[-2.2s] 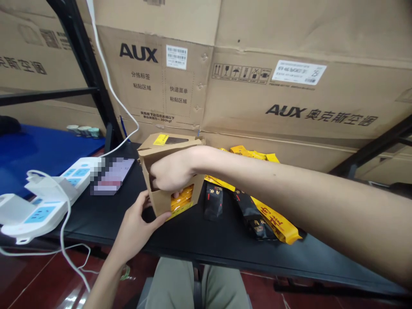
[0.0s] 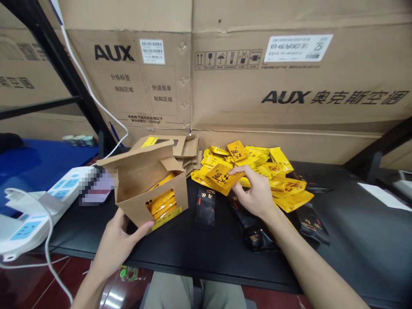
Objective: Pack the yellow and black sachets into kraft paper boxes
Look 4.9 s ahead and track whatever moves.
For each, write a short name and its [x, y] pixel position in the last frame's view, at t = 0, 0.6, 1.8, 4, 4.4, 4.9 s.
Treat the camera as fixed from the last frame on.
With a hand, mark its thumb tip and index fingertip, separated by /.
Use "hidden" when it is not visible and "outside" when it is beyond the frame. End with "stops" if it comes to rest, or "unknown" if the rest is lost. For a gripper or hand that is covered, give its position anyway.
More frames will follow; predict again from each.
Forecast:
yellow sachet: [220, 177] [216, 174] [168, 168] [141, 192] [152, 183] [152, 183]
right hand: [234, 179]/[229, 175] [232, 173]/[229, 163] [174, 174]/[166, 179] [152, 204]/[152, 199] [211, 148]/[205, 145] [246, 161]/[241, 162]

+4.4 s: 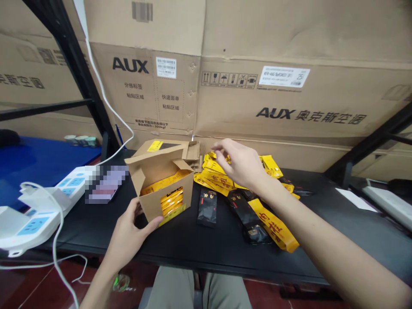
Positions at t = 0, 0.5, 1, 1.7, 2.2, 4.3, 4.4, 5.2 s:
kraft paper window box: [164, 189] [161, 187] [157, 188] [158, 188] [159, 188] [157, 196] [157, 196] [163, 189]
yellow sachet: [235, 157] [236, 158] [237, 160] [237, 161] [237, 163] hidden hidden [162, 179]
left hand: [162, 213]/[150, 200] [160, 212]/[149, 199] [160, 213]/[147, 203] [160, 214]/[147, 204] [159, 214]/[147, 205] [162, 215]/[153, 202] [161, 215]/[152, 203] [157, 207]/[140, 182]
right hand: [217, 152]/[211, 150] [243, 166]/[239, 167] [247, 162]/[243, 162] [251, 164]/[248, 162] [248, 164]/[246, 165] [138, 190]/[133, 187] [139, 189]/[138, 190] [175, 158]/[161, 151]

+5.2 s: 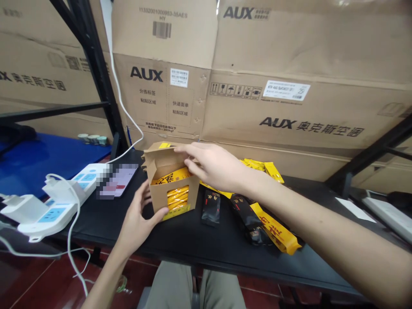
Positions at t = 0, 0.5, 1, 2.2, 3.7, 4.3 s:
kraft paper window box: [173, 187] [179, 192] [183, 194] [181, 187] hidden hidden
left hand: [166, 204]/[150, 181] [160, 185]/[151, 174] [155, 182]/[158, 175] [166, 202]/[157, 187] [166, 205]/[161, 200] [168, 204]/[162, 200]
right hand: [187, 159]/[174, 153] [191, 165]/[186, 156] [194, 179]/[184, 171] [191, 185]/[193, 169] unknown

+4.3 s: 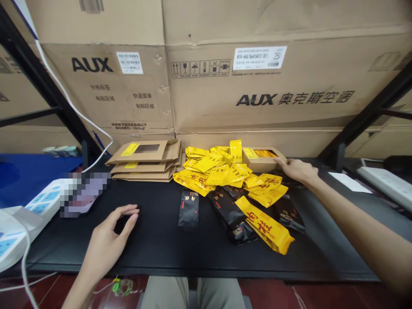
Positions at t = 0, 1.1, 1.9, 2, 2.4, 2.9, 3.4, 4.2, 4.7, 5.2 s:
kraft paper window box: [144, 151] [162, 153] [190, 156] [191, 156] [192, 156] [192, 155] [192, 155] [192, 155] [189, 154] [189, 159]
left hand: [137, 213]/[135, 207] [167, 170]/[179, 164] [166, 162]/[166, 154] [169, 166]/[169, 156] [170, 166]/[166, 159] [170, 166]/[166, 160] [170, 167]/[166, 160] [171, 166]/[166, 159] [169, 164]/[164, 156] [150, 154]/[153, 155]

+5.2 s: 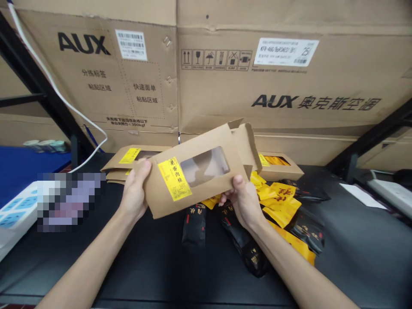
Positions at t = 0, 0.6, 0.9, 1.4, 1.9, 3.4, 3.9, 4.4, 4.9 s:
kraft paper window box: [200, 168] [188, 195] [179, 195] [171, 192] [169, 173] [197, 172] stops
left hand: [152, 159]/[154, 159] [169, 198]/[172, 173] [160, 191]/[167, 172] [156, 187]/[156, 178] [154, 161]/[157, 163] [178, 191]/[181, 162] [177, 209]/[179, 161] [180, 198]/[179, 160] [174, 194]/[176, 158]
right hand: [233, 174]/[225, 188] [224, 176]/[224, 183] [227, 180]/[237, 162] [219, 179]/[231, 164] [200, 208]/[206, 175] [217, 187]/[218, 169] [213, 195]/[213, 170] [211, 194]/[210, 173] [208, 198]/[210, 175]

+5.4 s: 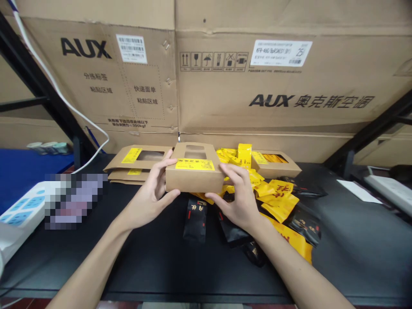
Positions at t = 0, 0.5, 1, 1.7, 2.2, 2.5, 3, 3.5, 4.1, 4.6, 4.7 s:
kraft paper window box: [194, 167] [191, 156] [133, 170] [127, 198] [131, 199] [132, 199] [132, 205] [136, 203] stops
yellow sachet: hidden hidden [214, 171] [210, 171] [202, 180] [179, 168] [94, 194] [134, 228] [142, 225] [138, 229] [126, 233]
left hand: [182, 190]/[177, 161] [167, 170]/[166, 152] [142, 197]/[122, 175] [134, 232]/[119, 206] [132, 234]/[120, 210] [132, 234]/[121, 210] [132, 233]/[121, 208] [134, 233]/[122, 213] stops
right hand: [207, 192]/[217, 164] [211, 188]/[209, 178] [226, 175]/[220, 167] [205, 205]/[207, 196] [206, 157]/[211, 163] [181, 138]/[191, 141] [100, 197]/[99, 195] [124, 218]/[123, 222] [81, 213]/[104, 203] [118, 224]/[114, 225] [102, 218]/[107, 228]

